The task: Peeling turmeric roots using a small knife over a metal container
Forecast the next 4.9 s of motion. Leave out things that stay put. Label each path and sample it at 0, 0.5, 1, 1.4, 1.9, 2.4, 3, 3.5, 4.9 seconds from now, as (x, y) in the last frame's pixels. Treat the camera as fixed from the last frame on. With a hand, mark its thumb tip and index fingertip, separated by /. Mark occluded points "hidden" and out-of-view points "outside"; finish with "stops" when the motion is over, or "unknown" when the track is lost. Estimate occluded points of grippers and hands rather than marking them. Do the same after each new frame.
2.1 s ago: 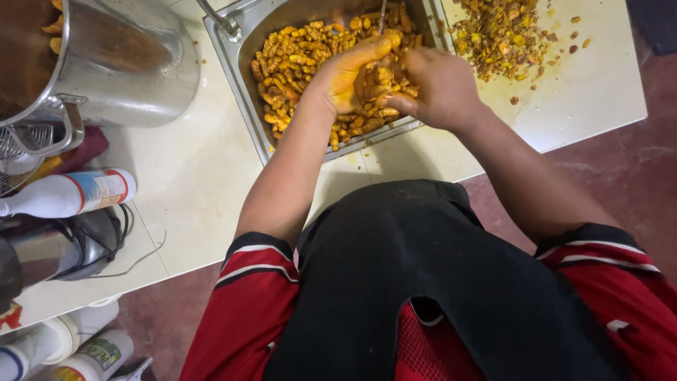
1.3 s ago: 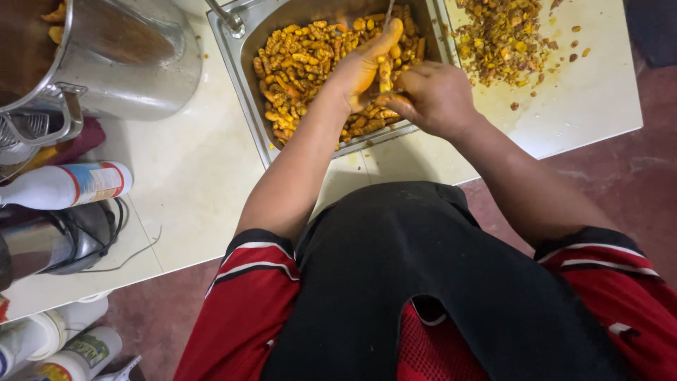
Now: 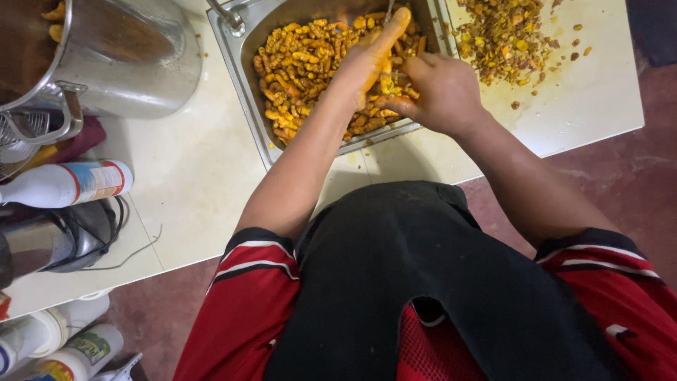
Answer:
small knife: (402, 72) (467, 33) (440, 40) (452, 62) (461, 83) (454, 79) (443, 67) (413, 58) (425, 67)
handful of turmeric roots: (387, 74) (382, 51) (387, 36) (399, 5) (398, 18) (394, 16) (382, 23) (389, 21) (386, 27)
left hand: (406, 12)/(407, 29) (369, 23)/(388, 40) (385, 32)/(400, 30) outside (406, 2)/outside outside (376, 2)/(401, 11) (387, 10)/(399, 5) (388, 44)/(382, 16)
right hand: (379, 105)/(410, 86) (469, 29)/(465, 54) (427, 47)/(433, 46) (438, 68)/(435, 65) (450, 90)/(449, 70) (450, 76)/(437, 78) (444, 61)/(442, 34) (417, 69)/(418, 30) (425, 60)/(416, 29)

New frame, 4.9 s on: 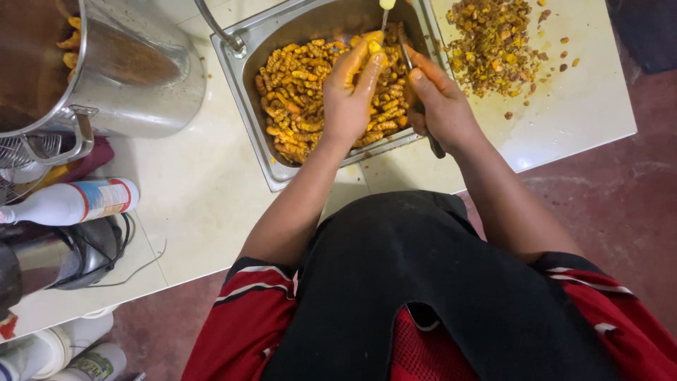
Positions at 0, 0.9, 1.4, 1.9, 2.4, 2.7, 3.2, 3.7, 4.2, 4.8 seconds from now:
small knife: (414, 83) (405, 76) (406, 76) (451, 80) (429, 62) (401, 78) (393, 84) (391, 90) (395, 89) (393, 95)
handful of turmeric roots: (374, 47) (381, 54) (375, 59) (366, 56) (375, 59) (382, 60) (375, 73) (381, 78) (385, 80) (385, 72)
left hand: (377, 62)/(371, 37) (383, 66)/(382, 43) (370, 60)/(363, 45) (362, 65)/(358, 46) (366, 61)/(375, 37) (378, 66)/(387, 42) (370, 76)/(382, 56) (375, 79)/(388, 64) (382, 84)/(393, 66) (384, 74)/(394, 57)
right hand: (413, 76)/(403, 47) (406, 81)/(401, 54) (409, 81)/(401, 57) (445, 69)/(452, 26) (432, 75)/(425, 55) (384, 102)/(416, 86) (374, 113)/(407, 85) (375, 109)/(404, 94) (376, 112)/(407, 90) (379, 104)/(408, 95)

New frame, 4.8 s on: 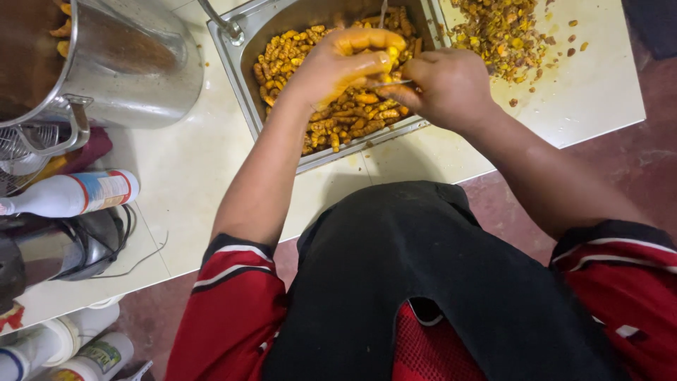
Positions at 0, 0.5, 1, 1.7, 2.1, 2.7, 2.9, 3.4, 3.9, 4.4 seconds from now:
small knife: (397, 84) (409, 56) (409, 74) (423, 66) (412, 75) (411, 66) (405, 85) (408, 72) (405, 82) (407, 74)
handful of turmeric roots: (388, 59) (383, 54) (389, 58) (393, 64) (395, 59) (385, 66) (390, 66) stops
left hand: (388, 61)/(398, 43) (379, 65)/(385, 39) (382, 71)/(386, 45) (385, 77)/(398, 46) (384, 71)/(392, 42) (375, 78)/(372, 61) (378, 78)/(378, 61) (380, 83)/(380, 64) (381, 81)/(380, 65) (375, 82)/(381, 61)
right hand: (382, 92)/(412, 83) (391, 75)/(420, 71) (386, 79)/(421, 77) (397, 95)/(442, 69) (396, 85)/(435, 77) (385, 87)/(419, 74) (384, 90)/(422, 88) stops

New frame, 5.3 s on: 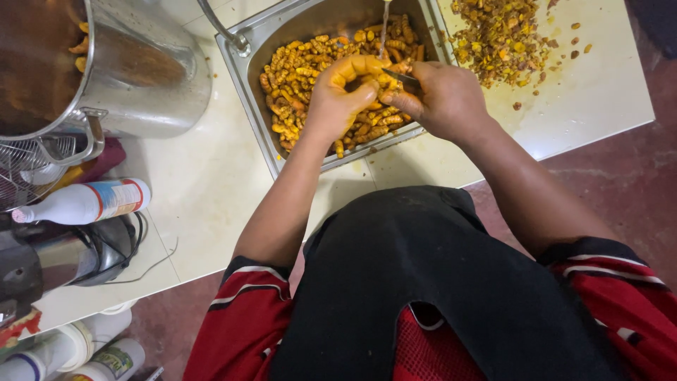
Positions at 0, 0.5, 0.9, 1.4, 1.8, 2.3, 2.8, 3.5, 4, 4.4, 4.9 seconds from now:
small knife: (403, 79) (406, 85) (492, 30) (509, 64) (487, 67) (436, 35) (436, 54) (472, 35) (458, 51) (413, 43) (391, 78)
handful of turmeric roots: (389, 77) (390, 72) (376, 47) (388, 24) (382, 27) (392, 59) (385, 67) (385, 32) (390, 28) (394, 42) (388, 51)
left hand: (374, 87)/(380, 67) (379, 86)/(382, 64) (375, 44)/(385, 29) outside/(398, 19) (385, 12)/(390, 11) (398, 38)/(405, 47) (389, 54)/(399, 62) (384, 6)/(385, 19) outside/(403, 13) outside/(406, 22) (394, 7)/(388, 43)
right hand: (385, 100)/(419, 89) (394, 90)/(421, 92) (486, 35)/(491, 54) (492, 73)/(495, 64) (479, 87)/(477, 64) (413, 49)/(413, 41) (409, 64)/(414, 65) (464, 39)/(460, 31) (449, 53)/(445, 70) (390, 77)/(414, 55) (380, 85)/(408, 82)

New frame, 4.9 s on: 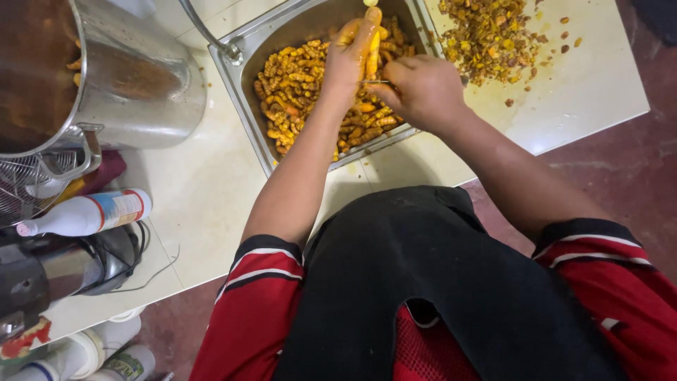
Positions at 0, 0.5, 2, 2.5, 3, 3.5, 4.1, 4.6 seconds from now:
small knife: (379, 81) (388, 65) (466, 39) (391, 61) (390, 68) (481, 71) (399, 46) (385, 57)
handful of turmeric roots: (373, 55) (369, 55) (353, 59) (371, 58) (375, 62) (370, 45) (380, 42) (381, 45)
left hand: (377, 12)/(373, 47) (363, 18)/(380, 34) (340, 32)/(352, 45) (366, 18)/(377, 36) (368, 24)/(371, 53) (362, 20)/(373, 31) (374, 14)/(378, 22) (374, 16)/(374, 40)
right hand: (368, 88)/(396, 84) (364, 90)/(399, 76) (470, 57)/(472, 19) (398, 73)/(395, 38) (394, 75)/(385, 51) (468, 48)/(479, 24) (386, 62)/(411, 64) (377, 69)/(407, 73)

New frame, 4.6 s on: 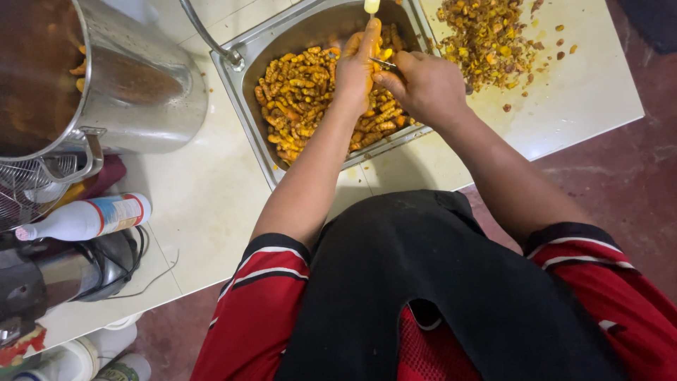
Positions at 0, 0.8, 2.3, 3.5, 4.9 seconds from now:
small knife: (385, 65) (396, 64) (384, 90) (394, 71) (523, 71)
handful of turmeric roots: (381, 53) (377, 66) (374, 66) (382, 61) (383, 47)
left hand: (373, 24)/(374, 47) (370, 25)/(371, 49) (357, 36)/(379, 64) (382, 30)/(383, 31) (383, 19)/(389, 29)
right hand: (377, 76)/(406, 79) (374, 84)/(407, 77) (376, 97)/(395, 91) (378, 90)/(401, 85) (509, 79)/(512, 64)

